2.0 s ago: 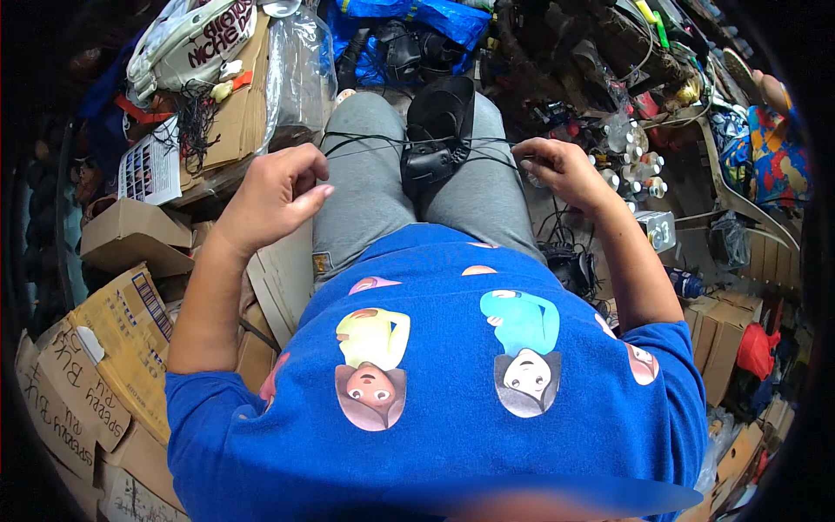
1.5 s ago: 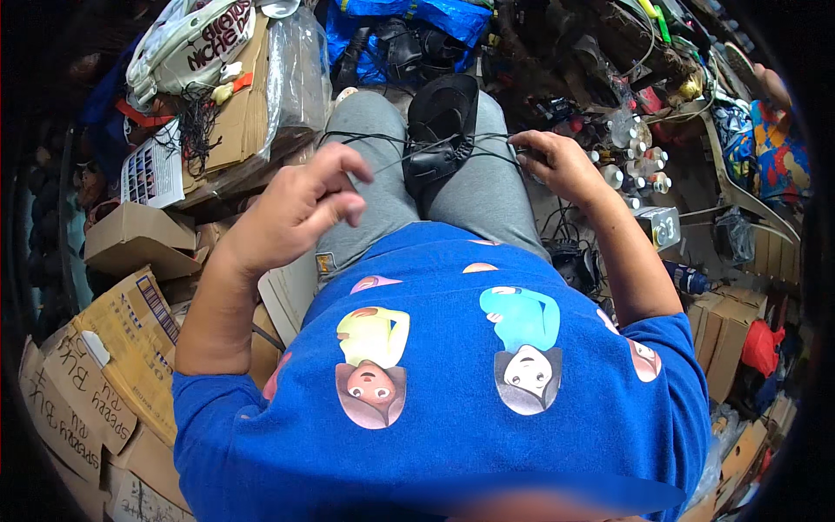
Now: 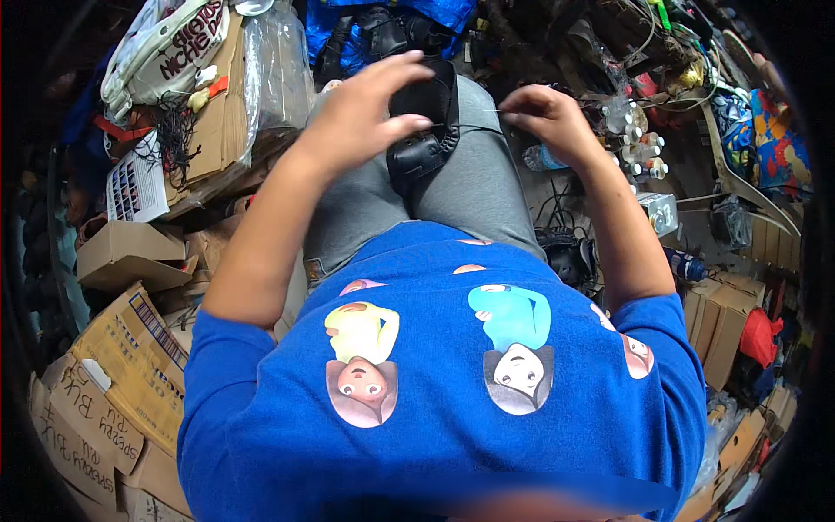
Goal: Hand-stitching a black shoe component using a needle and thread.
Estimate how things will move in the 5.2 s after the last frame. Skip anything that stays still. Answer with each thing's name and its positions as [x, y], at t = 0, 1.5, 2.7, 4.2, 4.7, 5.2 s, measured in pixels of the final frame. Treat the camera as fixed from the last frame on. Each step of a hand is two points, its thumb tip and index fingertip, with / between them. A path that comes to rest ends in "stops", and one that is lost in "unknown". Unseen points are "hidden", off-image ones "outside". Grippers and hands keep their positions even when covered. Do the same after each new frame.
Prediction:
black leather shoe: [423, 128] [422, 139] [429, 124] [434, 140] stops
black stitching thread: [480, 128] hidden [480, 127] [477, 146] stops
left hand: [415, 116]/[417, 79] [440, 127]/[451, 119] [235, 153]/[230, 127] [455, 118]/[463, 95] [446, 125]/[467, 114] [451, 122]/[470, 111]
right hand: [511, 117]/[505, 107] [465, 130]/[462, 128] [558, 126]/[556, 100] [507, 151]/[498, 143] [501, 147]/[484, 137] [497, 150]/[480, 136]

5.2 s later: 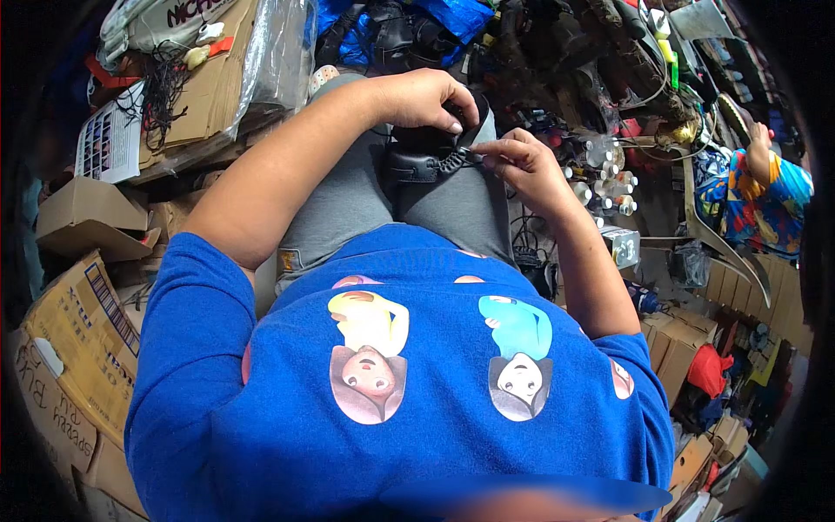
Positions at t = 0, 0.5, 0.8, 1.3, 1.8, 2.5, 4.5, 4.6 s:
black stitching thread: [472, 159] [471, 158] [468, 156] [473, 157] [465, 154] [425, 137] [448, 144] [448, 144]
left hand: [454, 132]/[472, 125] [444, 138]/[470, 131] [448, 136]/[473, 131] [447, 137]/[474, 119] [401, 99]/[425, 94] [403, 136]/[409, 133] [418, 136]/[431, 132] [418, 136]/[432, 133]
right hand: [491, 168]/[477, 152] [483, 172]/[475, 155] [489, 171]/[474, 150] [486, 160]/[472, 150] [478, 168]/[466, 151] [477, 182]/[462, 152] [493, 158]/[467, 146] [492, 159]/[467, 146]

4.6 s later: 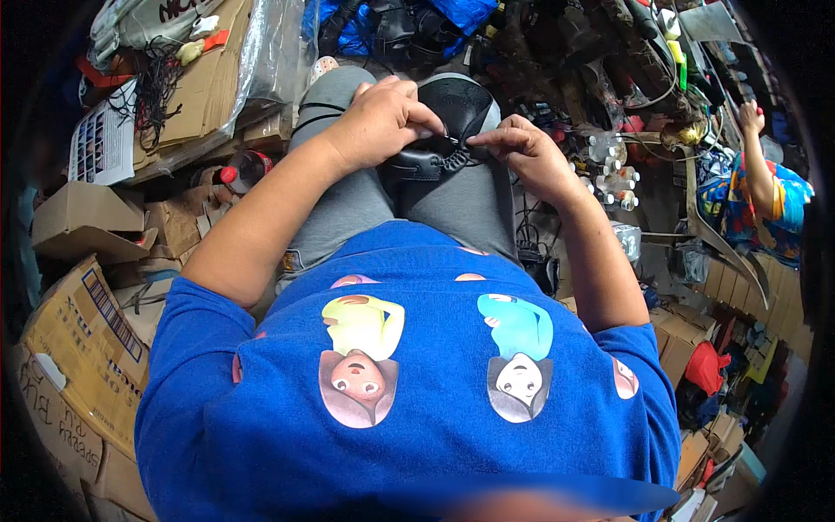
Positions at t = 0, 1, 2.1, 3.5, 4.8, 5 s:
black leather shoe: [442, 128] [444, 128] [446, 128] [430, 129] [430, 145] [432, 146]
black stitching thread: [453, 141] [457, 146] [468, 143] [391, 123] [475, 152] [475, 155]
left hand: [422, 133]/[436, 129] [448, 145]/[446, 134] [433, 137]/[435, 132] [118, 88]/[121, 63] [459, 141]/[461, 123] [450, 139]/[462, 131]
right hand: [498, 156]/[472, 143] [465, 150]/[465, 141] [493, 154]/[494, 147] [620, 221]/[626, 204] [487, 155]/[480, 143] [485, 162]/[478, 149]

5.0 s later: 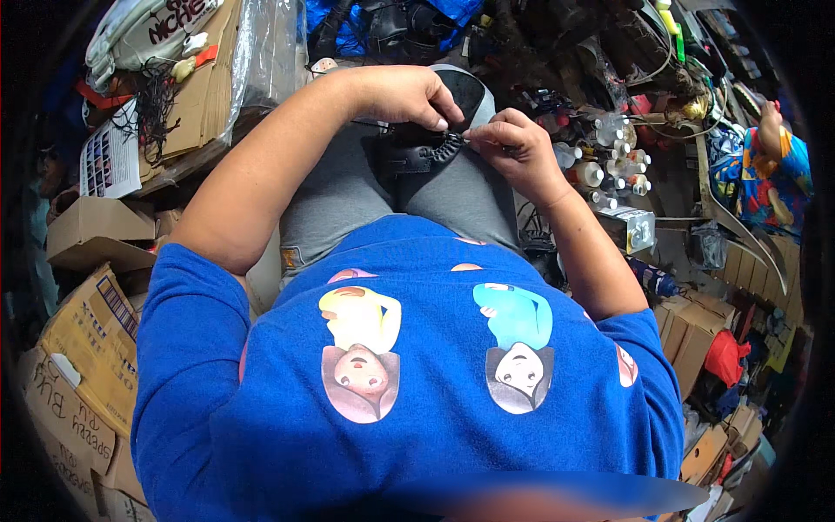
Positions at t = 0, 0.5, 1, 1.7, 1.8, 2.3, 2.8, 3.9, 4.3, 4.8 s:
black leather shoe: [428, 138] [424, 143] [428, 121] [428, 121] [428, 121] [438, 141] [427, 135] [426, 130] stops
black stitching thread: [468, 144] [423, 136] [377, 131] [342, 97] [348, 99] [333, 97] [476, 143] [470, 136] stops
left hand: [441, 130]/[454, 121] [429, 132]/[454, 120] [336, 140]/[333, 132] [267, 39]/[257, 74] [266, 46]/[263, 77] [461, 115]/[459, 79] [450, 111]/[457, 87] [450, 114]/[465, 107] [447, 120]/[465, 106] [445, 119]/[463, 104]
right hand: [480, 151]/[470, 137] [474, 144]/[467, 142] [477, 152]/[483, 138] [580, 120]/[576, 156] [575, 135]/[567, 163] [470, 143]/[482, 140] [498, 152]/[488, 135] [487, 139]/[474, 126] [483, 138]/[471, 128] [480, 134]/[470, 126]

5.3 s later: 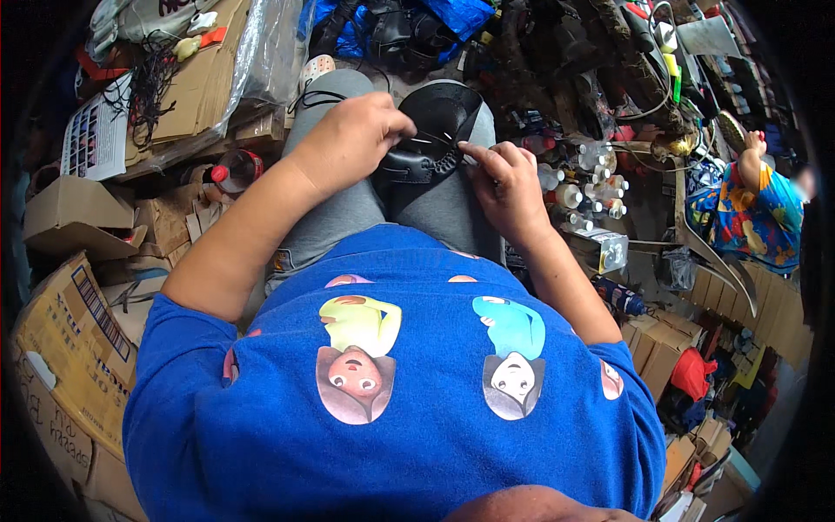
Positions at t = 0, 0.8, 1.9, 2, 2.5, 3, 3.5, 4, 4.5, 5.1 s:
black leather shoe: [432, 134] [434, 135] [437, 134] [437, 132] [435, 131] [435, 142] [442, 137] [450, 134] [445, 141] [445, 141]
black stitching thread: [427, 140] [448, 142] [447, 140] [447, 138] [449, 139] [453, 148] [471, 157] [480, 156] [453, 144] [348, 108]
left hand: [388, 135]/[413, 124] [416, 133]/[429, 130] [422, 145]/[436, 133] [423, 143]/[436, 130] [421, 137]/[428, 130] [442, 141]/[439, 133] [439, 138]/[441, 134] [439, 138]/[439, 132] [399, 134]/[409, 130] [421, 181]/[419, 179]
right hand: [475, 175]/[463, 149] [489, 160]/[465, 144] [471, 163]/[464, 143] [471, 162]/[465, 140] [468, 165]/[464, 141] [460, 149]/[465, 146] [492, 176]/[497, 171] [510, 134]/[515, 127] [492, 152]/[490, 150] [472, 138]/[462, 134]

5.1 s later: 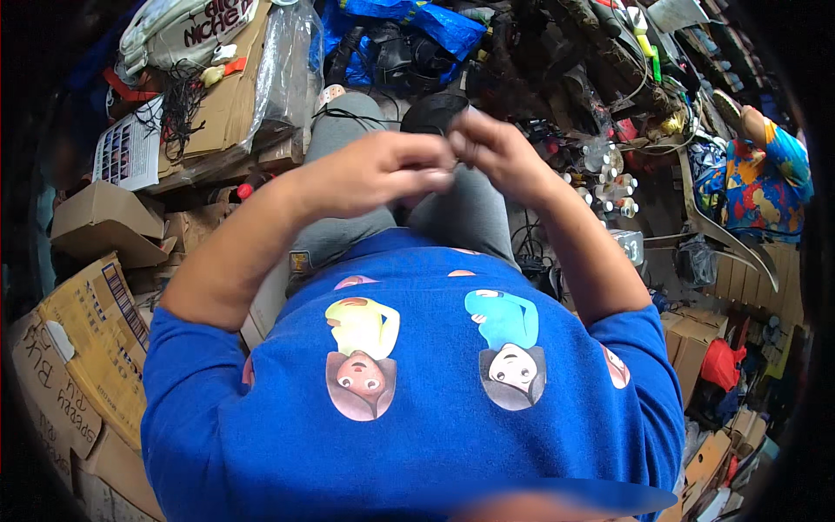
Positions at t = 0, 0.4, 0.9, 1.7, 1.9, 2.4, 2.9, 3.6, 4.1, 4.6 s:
black leather shoe: [433, 120] [433, 120] [433, 120] [433, 154] [433, 154] [433, 155] [430, 147] [419, 142] [419, 142] [465, 170]
black stitching thread: [355, 117] [389, 128] [406, 144] [470, 151] [467, 152] [459, 150] [454, 149] [377, 121] [365, 111] [365, 111]
left hand: [420, 172]/[420, 172] [62, 140]/[56, 138] [360, 148]/[359, 139] [447, 147]/[449, 125] [451, 148]/[454, 131] [440, 152]/[458, 144] [429, 133]/[443, 103] [317, 59]/[307, 95] [397, 156]/[394, 129] [437, 191]/[445, 167]
right hand: [467, 137]/[459, 136] [651, 245]/[656, 235] [490, 163]/[494, 166] [486, 146]/[482, 137] [475, 155]/[471, 143] [480, 162]/[467, 154] [474, 146]/[469, 146] [551, 117]/[548, 155] [516, 143]/[518, 106] [480, 144]/[500, 142]

